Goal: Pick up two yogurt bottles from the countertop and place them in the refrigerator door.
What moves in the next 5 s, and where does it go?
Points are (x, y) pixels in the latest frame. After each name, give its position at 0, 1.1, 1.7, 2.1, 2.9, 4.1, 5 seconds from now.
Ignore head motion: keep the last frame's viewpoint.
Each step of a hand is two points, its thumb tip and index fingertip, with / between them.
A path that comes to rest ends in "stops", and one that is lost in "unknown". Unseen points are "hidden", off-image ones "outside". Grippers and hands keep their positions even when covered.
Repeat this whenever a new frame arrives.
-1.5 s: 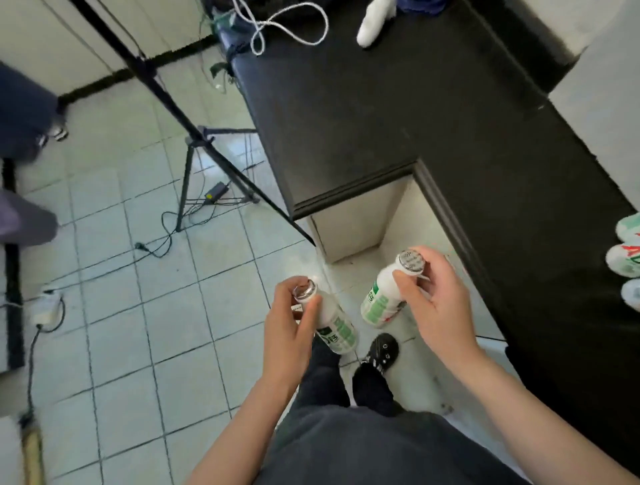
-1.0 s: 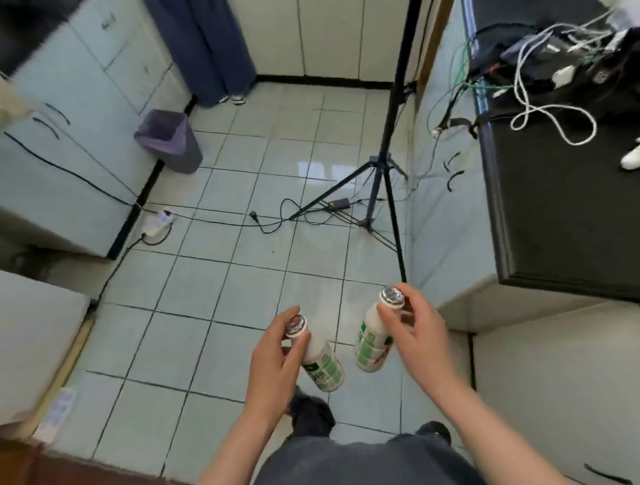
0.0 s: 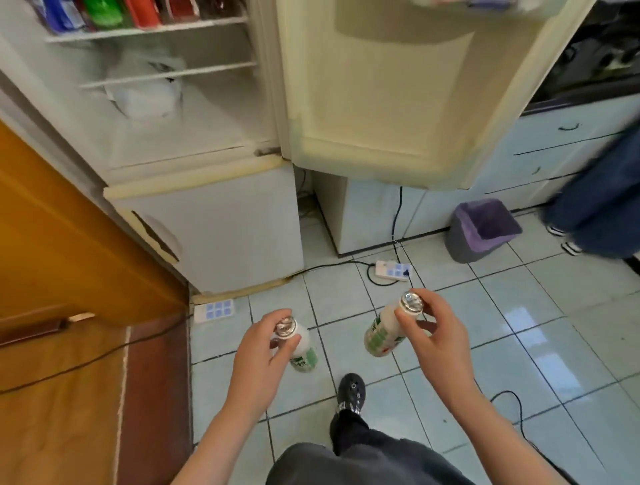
white yogurt bottle with foil cap: (298, 349) (329, 115) (331, 138) stops
white yogurt bottle with foil cap: (390, 327) (366, 125) (361, 142) stops
left hand: (294, 337)/(294, 315) (329, 96)/(334, 79) (335, 122)/(340, 106) (366, 152)/(374, 144) (421, 405)/(416, 399) outside unknown
right hand: (398, 313)/(403, 297) (368, 102)/(377, 90) (352, 127)/(376, 116) (411, 192)/(428, 190) outside outside unknown

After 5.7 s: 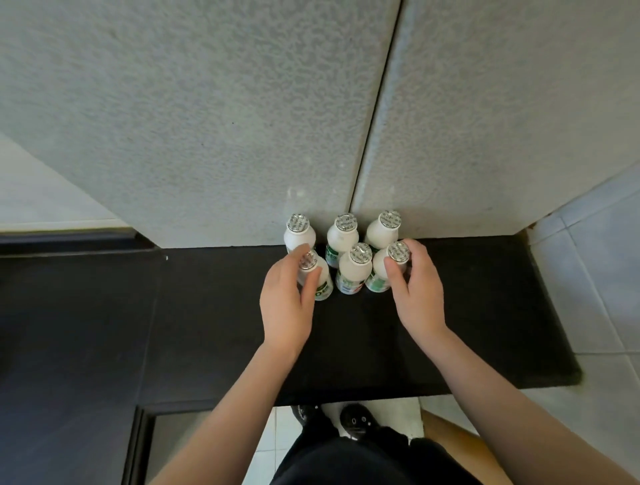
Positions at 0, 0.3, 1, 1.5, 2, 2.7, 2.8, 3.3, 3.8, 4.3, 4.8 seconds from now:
white yogurt bottle with foil cap: (316, 276) (297, 339) outside outside outside hidden hidden hidden hidden hidden hidden
white yogurt bottle with foil cap: (386, 268) (391, 293) outside outside hidden hidden hidden hidden hidden hidden hidden
left hand: (314, 269)/(305, 248) (287, 325)/(281, 305) outside outside unknown
right hand: (387, 257)/(394, 240) (405, 276)/(413, 259) outside outside unknown

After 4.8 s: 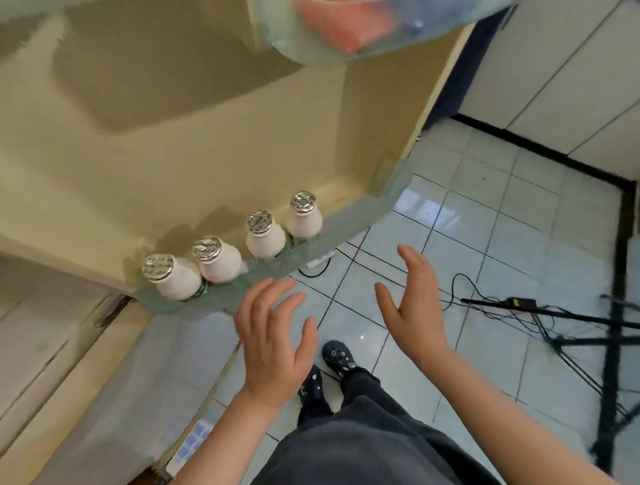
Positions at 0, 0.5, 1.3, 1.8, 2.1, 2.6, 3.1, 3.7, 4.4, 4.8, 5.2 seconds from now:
left hand: (311, 312)/(302, 290) (348, 394)/(341, 400) outside outside outside outside unknown
right hand: (379, 285)/(397, 250) outside outside outside outside unknown

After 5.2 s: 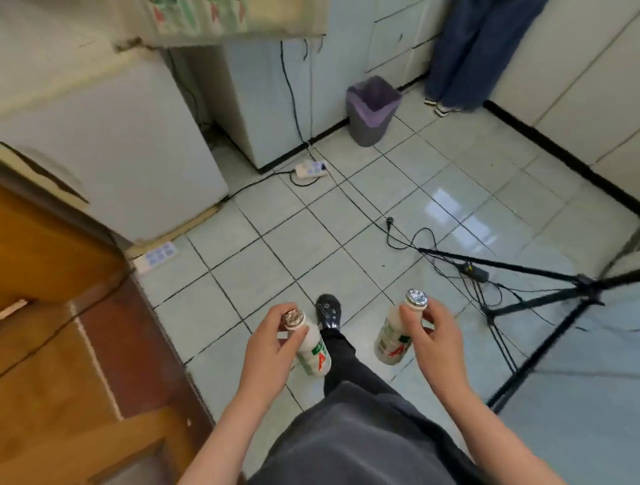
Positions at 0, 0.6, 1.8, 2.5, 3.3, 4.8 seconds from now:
white yogurt bottle with foil cap: (308, 345) (224, 125) outside outside stops
white yogurt bottle with foil cap: (399, 329) (275, 103) outside outside outside outside
left hand: (302, 328)/(302, 311) (212, 108)/(201, 82) outside outside (263, 138)/(264, 144) outside
right hand: (404, 307)/(406, 301) (267, 72)/(263, 61) outside outside (315, 169)/(320, 177) outside

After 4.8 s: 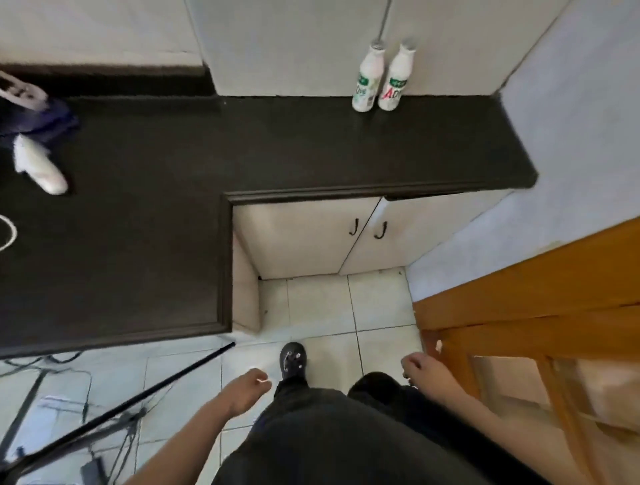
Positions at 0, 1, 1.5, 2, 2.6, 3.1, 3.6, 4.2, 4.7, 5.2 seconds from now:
white yogurt bottle with foil cap: (368, 78) (368, 78) (365, 81) (341, 136) (309, 334) outside outside hidden hidden hidden
white yogurt bottle with foil cap: (396, 78) (396, 78) (400, 80) (371, 113) (302, 258) outside outside hidden hidden hidden
left hand: (267, 383)/(264, 381) (370, 66)/(363, 51) (370, 61)/(363, 53) (337, 113)/(327, 93) (287, 336)/(274, 328) outside outside unknown
right hand: (400, 363)/(398, 367) (414, 67)/(421, 50) (404, 55)/(410, 45) (382, 77)/(376, 78) (301, 242)/(288, 234) outside outside unknown

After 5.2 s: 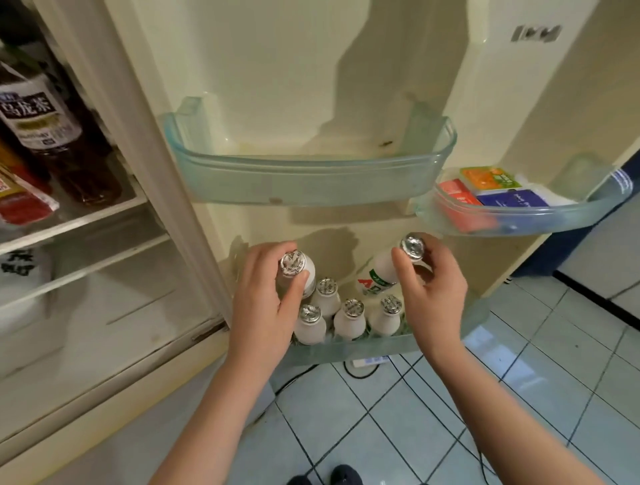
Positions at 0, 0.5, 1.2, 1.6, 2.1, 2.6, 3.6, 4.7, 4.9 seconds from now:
white yogurt bottle with foil cap: (297, 274) (297, 290) (292, 291) (292, 291) (292, 291) (292, 291) (292, 291) (277, 287) (274, 292)
white yogurt bottle with foil cap: (388, 268) (365, 284) stops
left hand: (299, 272)/(294, 244) (299, 286)/(296, 266) (240, 283)/(233, 271) (246, 238)/(196, 198) (239, 239)/(207, 199) (236, 239)/(205, 203) stops
right hand: (400, 247)/(408, 237) (356, 278)/(363, 266) (366, 272)/(368, 255) (311, 297)/(301, 284) (276, 321)/(266, 294) (264, 326)/(271, 305) (299, 281)/(295, 264) (272, 278)/(272, 258) (272, 294)/(263, 272)

